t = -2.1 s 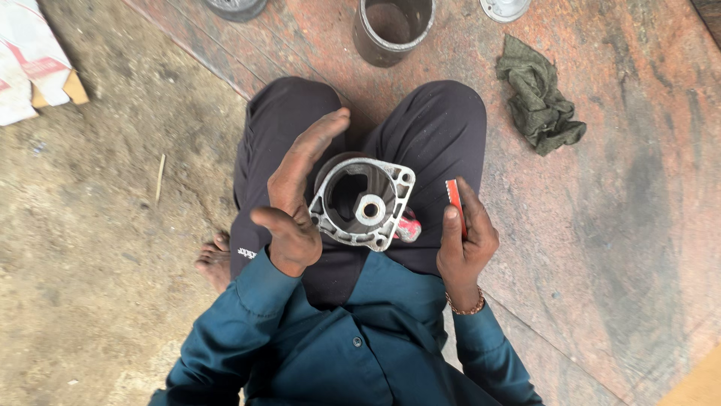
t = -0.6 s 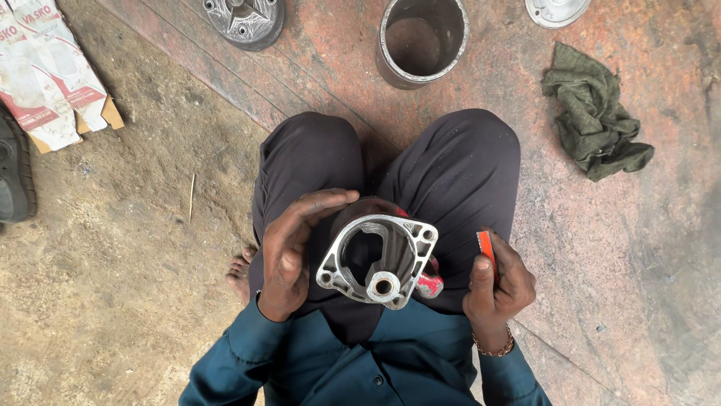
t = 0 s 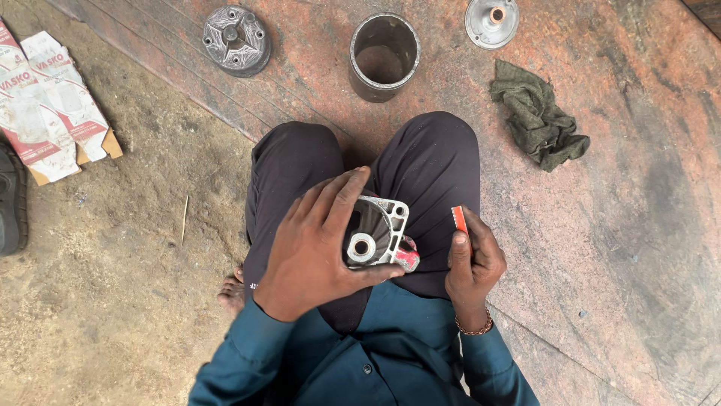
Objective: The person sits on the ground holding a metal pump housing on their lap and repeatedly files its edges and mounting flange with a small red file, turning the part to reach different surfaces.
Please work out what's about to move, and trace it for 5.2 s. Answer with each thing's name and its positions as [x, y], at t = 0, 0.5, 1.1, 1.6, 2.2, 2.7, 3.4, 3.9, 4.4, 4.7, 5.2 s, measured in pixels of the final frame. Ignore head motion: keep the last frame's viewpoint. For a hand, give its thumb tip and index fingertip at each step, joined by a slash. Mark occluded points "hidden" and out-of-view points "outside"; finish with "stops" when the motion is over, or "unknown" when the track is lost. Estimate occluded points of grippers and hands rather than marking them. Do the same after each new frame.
metal pump housing: [370, 231] [368, 247] [366, 252] [393, 254] [376, 245] [379, 248] stops
small red serrated file: [461, 226] [447, 229] [448, 229] [466, 220] [416, 259] [416, 259] [411, 266] stops
left hand: [400, 276]/[361, 168] [382, 311]/[396, 182] [282, 279]/[305, 185] [403, 280]/[411, 233] [399, 257]/[391, 217] stops
right hand: [459, 231]/[464, 210] [439, 231]/[447, 208] [440, 228]/[449, 205] [462, 227]/[471, 201] [417, 272]/[423, 246] [416, 267]/[423, 242] [413, 273]/[418, 249] stops

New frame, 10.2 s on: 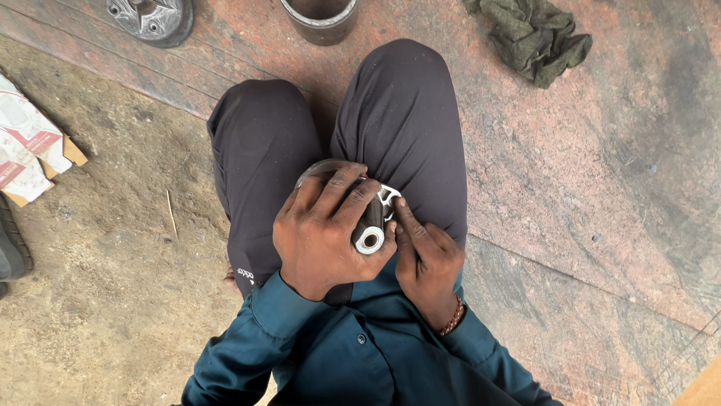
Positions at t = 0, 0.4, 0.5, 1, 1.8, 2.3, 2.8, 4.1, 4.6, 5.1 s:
small red serrated file: [398, 214] [400, 209] [393, 215] [395, 215] [398, 212] [399, 211] [416, 210] [404, 206] [406, 217] [402, 216]
right hand: [401, 223]/[402, 197] [403, 222]/[404, 195] [403, 227]/[398, 198] [405, 226]/[400, 197] [403, 222]/[404, 196] [403, 222]/[406, 194] [417, 223]/[419, 198] [409, 219]/[411, 189] [409, 227]/[411, 201] [409, 228]/[408, 203]

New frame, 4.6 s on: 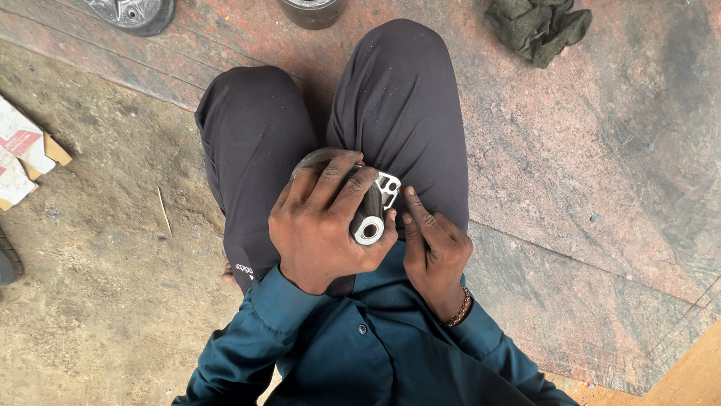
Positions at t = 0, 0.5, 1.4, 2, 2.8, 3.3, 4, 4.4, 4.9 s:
small red serrated file: [406, 205] [402, 204] [398, 206] [401, 206] [403, 205] [406, 198] [400, 210] [409, 194] [403, 178]
right hand: [409, 215]/[411, 189] [409, 216]/[408, 191] [404, 217]/[404, 192] [406, 216]/[406, 191] [411, 216]/[410, 187] [411, 210]/[412, 184] [407, 220]/[405, 191] [415, 207]/[414, 178] [411, 199]/[412, 159]

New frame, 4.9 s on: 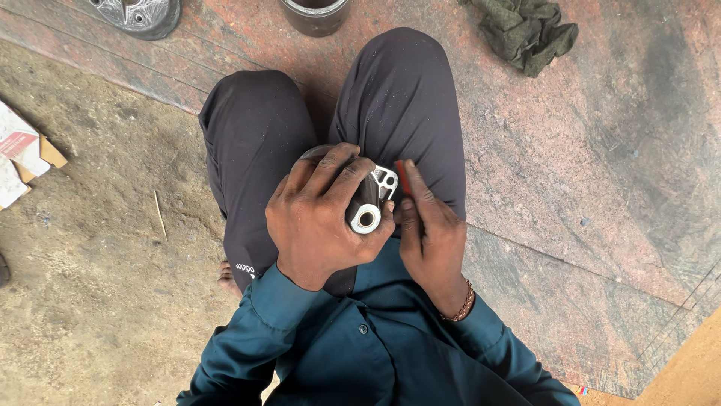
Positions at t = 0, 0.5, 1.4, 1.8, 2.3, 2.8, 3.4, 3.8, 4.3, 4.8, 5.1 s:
metal pump housing: [362, 193] [365, 170] [374, 152] [379, 156] [376, 173] [346, 199] [342, 208] [337, 205] [344, 210] [351, 204] [354, 201]
small red serrated file: [402, 180] [427, 163] hidden hidden [408, 155] [409, 191] [414, 193] [428, 218] [411, 230] [404, 203] [405, 198]
left hand: [382, 206]/[367, 163] [384, 170]/[366, 136] [420, 132]/[374, 121] [417, 149]/[378, 125] [409, 173]/[375, 137] [374, 205]/[347, 163] [371, 212]/[345, 174] [375, 220]/[329, 166] [382, 226]/[355, 185] [383, 212]/[361, 177] [384, 208]/[363, 175]
right hand: [409, 201]/[411, 162] [427, 184]/[440, 141] [416, 172]/[416, 148] [422, 184]/[419, 151] [418, 188]/[418, 149] [420, 210]/[413, 176] [415, 207]/[417, 179] [422, 225]/[423, 201] [413, 234]/[413, 206] [410, 217]/[408, 186] [415, 210]/[408, 178]

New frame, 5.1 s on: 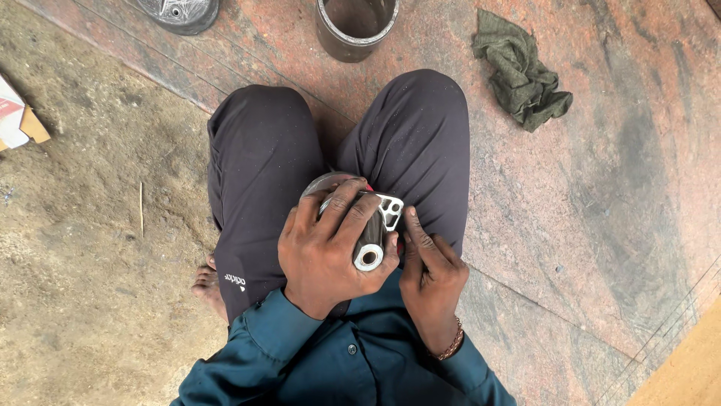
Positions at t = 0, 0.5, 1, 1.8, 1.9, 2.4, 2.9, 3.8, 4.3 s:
metal pump housing: [362, 221] [363, 219] [379, 213] [382, 212] [381, 213] [377, 210] [379, 210] [376, 214] [375, 214]
small red serrated file: [406, 226] [408, 218] [415, 218] [418, 218] [416, 228] [412, 219] [423, 229] [416, 226] [413, 221]
left hand: [390, 232]/[375, 198] [392, 230]/[374, 195] [402, 224]/[387, 187] [405, 227]/[392, 188] [404, 225]/[392, 189] [400, 224]/[388, 185] [400, 223]/[393, 187] [398, 225]/[388, 190] [396, 226]/[386, 189]
right hand: [412, 238]/[412, 206] [413, 229]/[414, 200] [418, 231]/[420, 201] [425, 237]/[422, 205] [424, 237]/[421, 206] [422, 234]/[418, 202] [425, 238]/[429, 212] [420, 238]/[419, 211] [418, 235]/[417, 208]

